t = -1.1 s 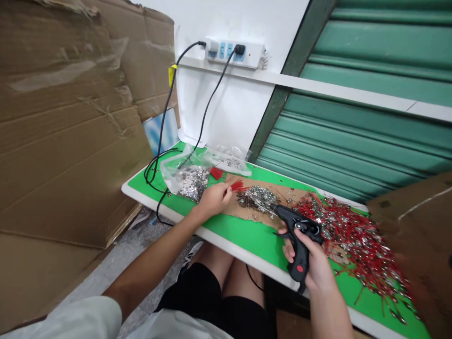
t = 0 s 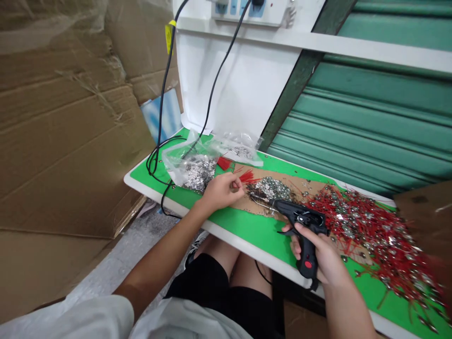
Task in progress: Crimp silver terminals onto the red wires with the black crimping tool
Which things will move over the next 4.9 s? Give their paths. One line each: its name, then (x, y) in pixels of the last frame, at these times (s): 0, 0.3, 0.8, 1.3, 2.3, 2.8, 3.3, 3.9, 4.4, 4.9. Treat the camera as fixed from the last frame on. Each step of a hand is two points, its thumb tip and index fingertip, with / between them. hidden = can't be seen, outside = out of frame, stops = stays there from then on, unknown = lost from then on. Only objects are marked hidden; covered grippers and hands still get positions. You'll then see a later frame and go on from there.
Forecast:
black gun-shaped tool: (304, 229) (305, 229) (305, 230) (306, 230) (306, 230) (336, 243) (340, 245) (348, 246) (384, 260) (372, 256)
short red wire: (245, 193) (245, 195) (245, 195) (245, 195) (244, 195) (243, 194) (245, 192) (247, 191) (322, 210) hidden
left hand: (240, 191)/(239, 191) (238, 195)/(238, 196) (239, 195)/(238, 196) (240, 196)/(238, 197) (240, 196)/(238, 196) (240, 197)/(238, 197) (241, 197)/(238, 198) (242, 195)/(240, 196) (327, 216)/(319, 207) (262, 192)/(265, 190)
right hand: (294, 224)/(285, 229) (293, 223)/(284, 229) (292, 223)/(287, 233) (293, 223)/(285, 230) (294, 223)/(284, 223) (335, 240)/(320, 229) (340, 241)/(324, 231) (351, 245)/(333, 232) (392, 264)/(375, 248) (378, 258)/(368, 244)

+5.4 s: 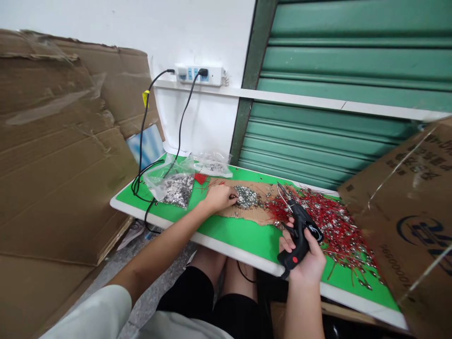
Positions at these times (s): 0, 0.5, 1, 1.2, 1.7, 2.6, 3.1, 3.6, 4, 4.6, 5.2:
black gun-shaped tool: (301, 229) (301, 228) (299, 227) (298, 227) (297, 226) (292, 225) (266, 221) (263, 221) stops
short red wire: hidden hidden hidden hidden hidden (222, 187) (217, 197) stops
left hand: (237, 199)/(237, 198) (239, 192)/(239, 191) (228, 195)/(231, 194) (228, 198)/(229, 199) (220, 193)/(221, 193) (221, 183)/(220, 183) (214, 199)/(215, 199) (216, 203)/(215, 203) stops
right hand: (305, 230)/(298, 222) (303, 229)/(298, 221) (302, 229)/(295, 220) (302, 229)/(296, 220) (301, 228)/(295, 220) (294, 226)/(288, 219) (258, 215)/(253, 214) (255, 216)/(251, 219) (253, 216)/(252, 218) (253, 216)/(252, 219) (252, 217)/(255, 227)

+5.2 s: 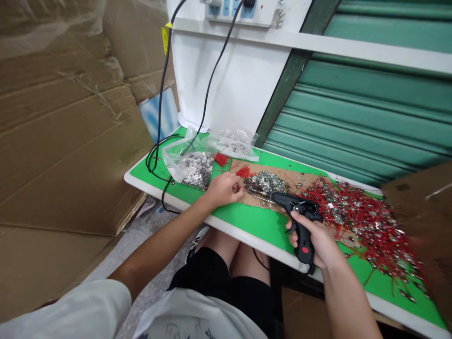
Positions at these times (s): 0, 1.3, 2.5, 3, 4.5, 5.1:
black gun-shaped tool: (300, 218) (301, 218) (300, 219) (311, 223) (328, 227) (329, 228)
right hand: (288, 212)/(288, 222) (290, 212)/(280, 218) (290, 212)/(280, 215) (307, 217)/(293, 211) (330, 223)/(314, 214) (332, 223)/(316, 215)

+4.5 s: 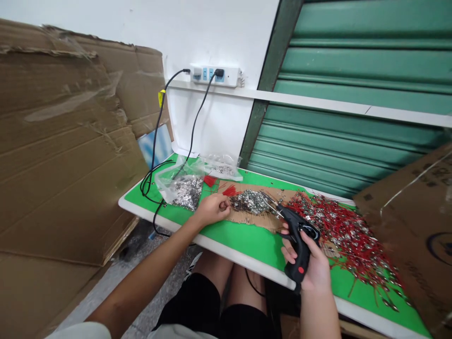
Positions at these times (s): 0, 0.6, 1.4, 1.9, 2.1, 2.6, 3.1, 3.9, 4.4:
black gun-shaped tool: (299, 235) (300, 236) (319, 237) (319, 238) (319, 238) (317, 236) (317, 237) (313, 235) (309, 233)
short red wire: (231, 204) (230, 204) (277, 204) hidden hidden hidden hidden hidden hidden
left hand: (228, 208)/(227, 209) (227, 207)/(225, 208) (276, 202)/(271, 211) (270, 210)/(267, 209) (272, 209)/(266, 209) (246, 201)/(241, 205) (240, 201)/(237, 200) (224, 190)/(225, 190) (229, 203)/(231, 203)
right hand: (299, 231)/(288, 225) (301, 232)/(289, 226) (326, 239)/(315, 230) (324, 239)/(315, 232) (324, 238)/(313, 231) (324, 238)/(314, 231) (323, 238)/(312, 230) (318, 236)/(308, 227) (312, 233)/(303, 226)

